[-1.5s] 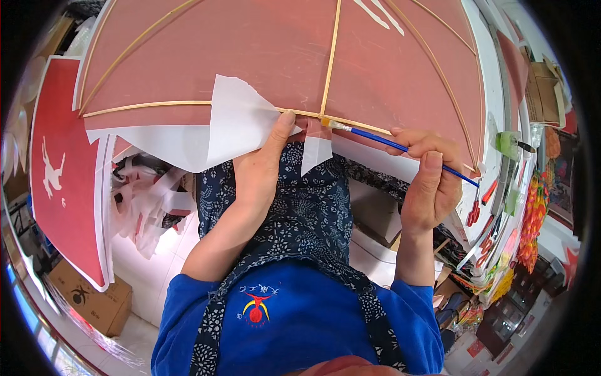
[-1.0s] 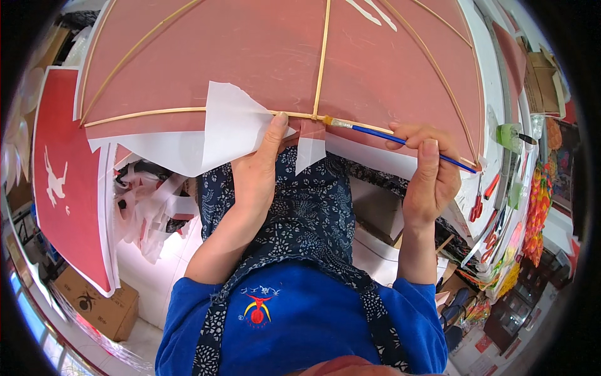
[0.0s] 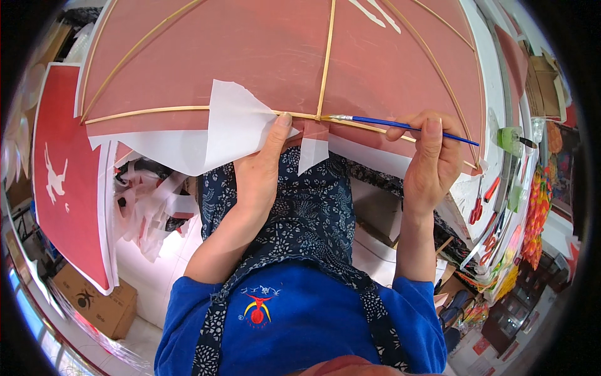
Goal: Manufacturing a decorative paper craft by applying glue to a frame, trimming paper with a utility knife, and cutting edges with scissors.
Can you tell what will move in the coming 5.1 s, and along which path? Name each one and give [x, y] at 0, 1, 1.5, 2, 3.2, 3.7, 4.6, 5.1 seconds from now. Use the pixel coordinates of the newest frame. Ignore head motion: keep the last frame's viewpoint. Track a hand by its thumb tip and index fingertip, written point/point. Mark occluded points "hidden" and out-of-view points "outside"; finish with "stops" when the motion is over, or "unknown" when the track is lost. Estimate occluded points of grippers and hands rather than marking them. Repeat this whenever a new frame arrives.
red paper kite with bamboo frame: [280, 61] [275, 60] [337, 38] [327, 40] [275, 48] [265, 49] [265, 49] [272, 54]
blue glue brush: [402, 125] [404, 124] [536, 174] [524, 152] stops
orange-red utility knife: [492, 188] [492, 188] [492, 188] [492, 188] [445, 217] [372, 164] [403, 151] [396, 162]
left hand: [286, 120]/[280, 111] [286, 120]/[280, 110] [272, 127]/[263, 110] [280, 146]/[277, 134] [277, 136]/[286, 131] [278, 133]/[290, 133] [288, 144]/[288, 134] [315, 144]/[316, 157]
right hand: [435, 123]/[417, 120] [452, 119]/[429, 119] [542, 182]/[537, 175] [501, 177]/[508, 175] [426, 200]/[431, 183] [358, 158]/[345, 136] [379, 148]/[379, 121] [377, 157]/[373, 139]

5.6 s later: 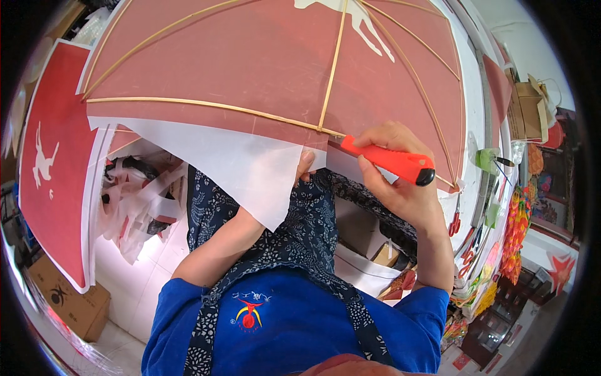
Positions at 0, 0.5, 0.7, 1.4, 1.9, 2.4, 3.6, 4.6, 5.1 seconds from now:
red paper kite with bamboo frame: [286, 66] [335, 57] [331, 55] [332, 48] [366, 31] [348, 57] [330, 76] [327, 86] [327, 90]
orange-red utility knife: [387, 159] [491, 198] [482, 207] [475, 207] [470, 207] stops
red-handled scissors: [454, 221] [454, 221] [454, 221] [454, 221] [454, 221] [454, 221] [433, 229] [346, 236] [346, 228]
left hand: [315, 153]/[311, 169] [245, 126]/[248, 110] [228, 103]/[225, 90] [177, 106]/[176, 93] outside [354, 173]/[356, 177] [344, 192]/[343, 188] [340, 200]/[336, 199] [341, 204]/[339, 202]
right hand: [365, 159]/[361, 144] [479, 188]/[486, 176] [481, 205]/[489, 193] [457, 179]/[456, 173] [451, 187]/[449, 179] [376, 182]/[373, 175] [423, 240]/[417, 236] [340, 259]/[345, 255] [339, 248]/[342, 242]

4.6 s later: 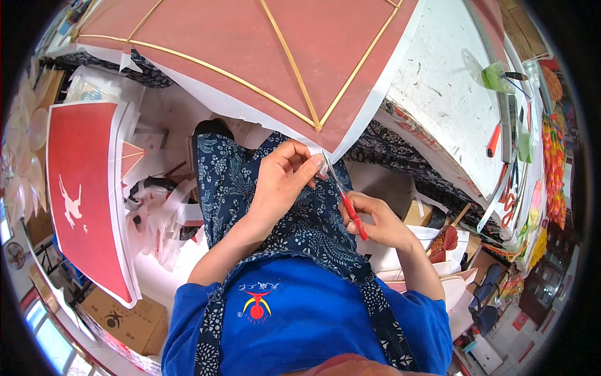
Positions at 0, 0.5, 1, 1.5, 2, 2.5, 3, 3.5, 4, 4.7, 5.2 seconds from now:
red paper kite with bamboo frame: [263, 52] [264, 55] [265, 57] [265, 59] [266, 56] [277, 43] [278, 43] [281, 44] [279, 44] [256, 51] [259, 50]
red-handled scissors: [346, 199] [342, 190] [341, 188] [342, 187] [350, 189] [334, 204] [329, 197] [330, 193] [332, 191] [363, 232] [365, 138]
left hand: [320, 160]/[319, 161] [322, 164]/[323, 163] [315, 155]/[318, 147] [316, 154]/[318, 146] [304, 148]/[307, 139] [337, 148]/[338, 142] [339, 149]/[341, 146] [338, 149]/[339, 148] [338, 148]/[339, 148] [288, 156]/[296, 148] [317, 143]/[318, 131]
right hand: [343, 227]/[352, 221] [335, 214]/[343, 207] [336, 212]/[348, 214] [337, 210]/[348, 214] [345, 211]/[353, 209] [318, 223]/[319, 220] [315, 212]/[315, 212] [316, 210]/[315, 212] [318, 207]/[314, 213] [346, 254]/[361, 240] [353, 174]/[355, 160]

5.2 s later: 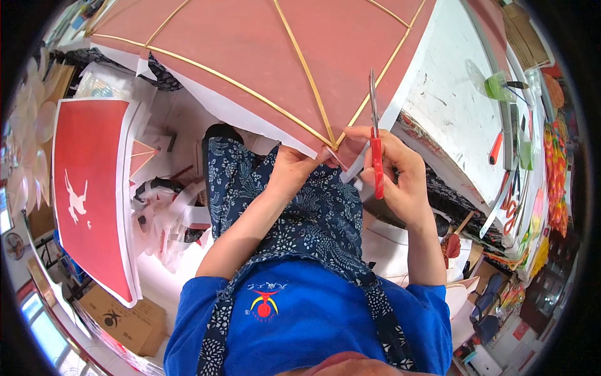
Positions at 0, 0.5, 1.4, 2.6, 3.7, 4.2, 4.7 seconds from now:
red paper kite with bamboo frame: [277, 56] [280, 58] [286, 63] [298, 66] stops
red-handled scissors: [376, 143] [413, 129] [399, 193] [382, 171] [379, 165] stops
left hand: [329, 148]/[330, 137] [327, 148]/[330, 141] [336, 138]/[341, 135] [340, 139]/[344, 133] stops
right hand: [364, 177]/[366, 164] [399, 152]/[396, 142] [407, 216]/[420, 199] [396, 198]/[411, 186] [389, 191]/[405, 174] [392, 191]/[408, 177] [394, 189]/[408, 176]

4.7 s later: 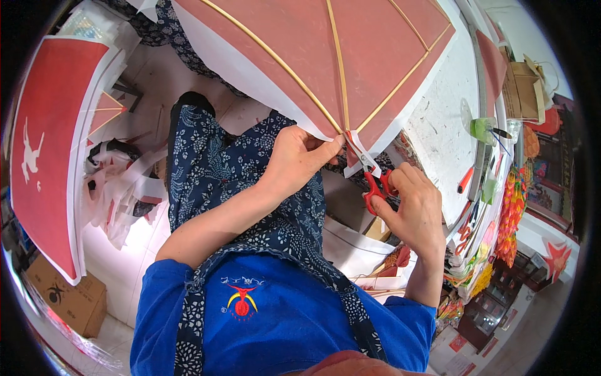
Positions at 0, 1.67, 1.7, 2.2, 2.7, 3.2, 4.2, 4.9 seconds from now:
red paper kite with bamboo frame: [317, 52] outside outside outside outside outside [324, 4] [315, 28]
blue glue brush: [501, 143] [501, 143] [501, 143] [501, 143] [501, 143] [501, 143] [502, 134] [400, 101]
red-handled scissors: [370, 175] [370, 170] [370, 171] [369, 166] [443, 200] [452, 165] stops
left hand: [341, 140]/[344, 135] [373, 128]/[374, 125] [374, 128]/[374, 124] [376, 129]/[377, 124] [365, 130]/[364, 129] [355, 126]/[344, 135] [345, 133]/[339, 144] [343, 132]/[345, 130]
right hand: [378, 199]/[394, 189] [341, 190]/[364, 185] [341, 188]/[364, 185] [342, 178]/[363, 177] [413, 189]/[406, 185] [444, 179]/[450, 177] [512, 142]/[507, 134] [430, 112]/[413, 110]

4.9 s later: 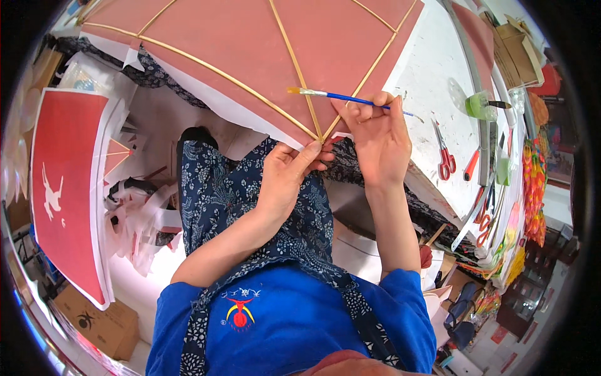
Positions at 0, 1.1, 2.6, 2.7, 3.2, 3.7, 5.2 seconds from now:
red paper kite with bamboo frame: [268, 52] [280, 72] [279, 72] [280, 71] [277, 72] [271, 68] [261, 60]
blue glue brush: [355, 100] [184, 131] [225, 126] [227, 127] [274, 125] [329, 115] [389, 122]
left hand: [316, 144]/[321, 141] [310, 148]/[313, 144] [311, 148]/[314, 144] [311, 150]/[314, 143] [313, 152]/[317, 146] [308, 151]/[314, 144] [306, 151]/[310, 143]
right hand: [401, 102]/[378, 105] [378, 146]/[364, 154] [368, 138]/[361, 141] [358, 138]/[355, 142] [409, 131]/[381, 143] [418, 143]/[389, 147] [401, 129]/[379, 144]

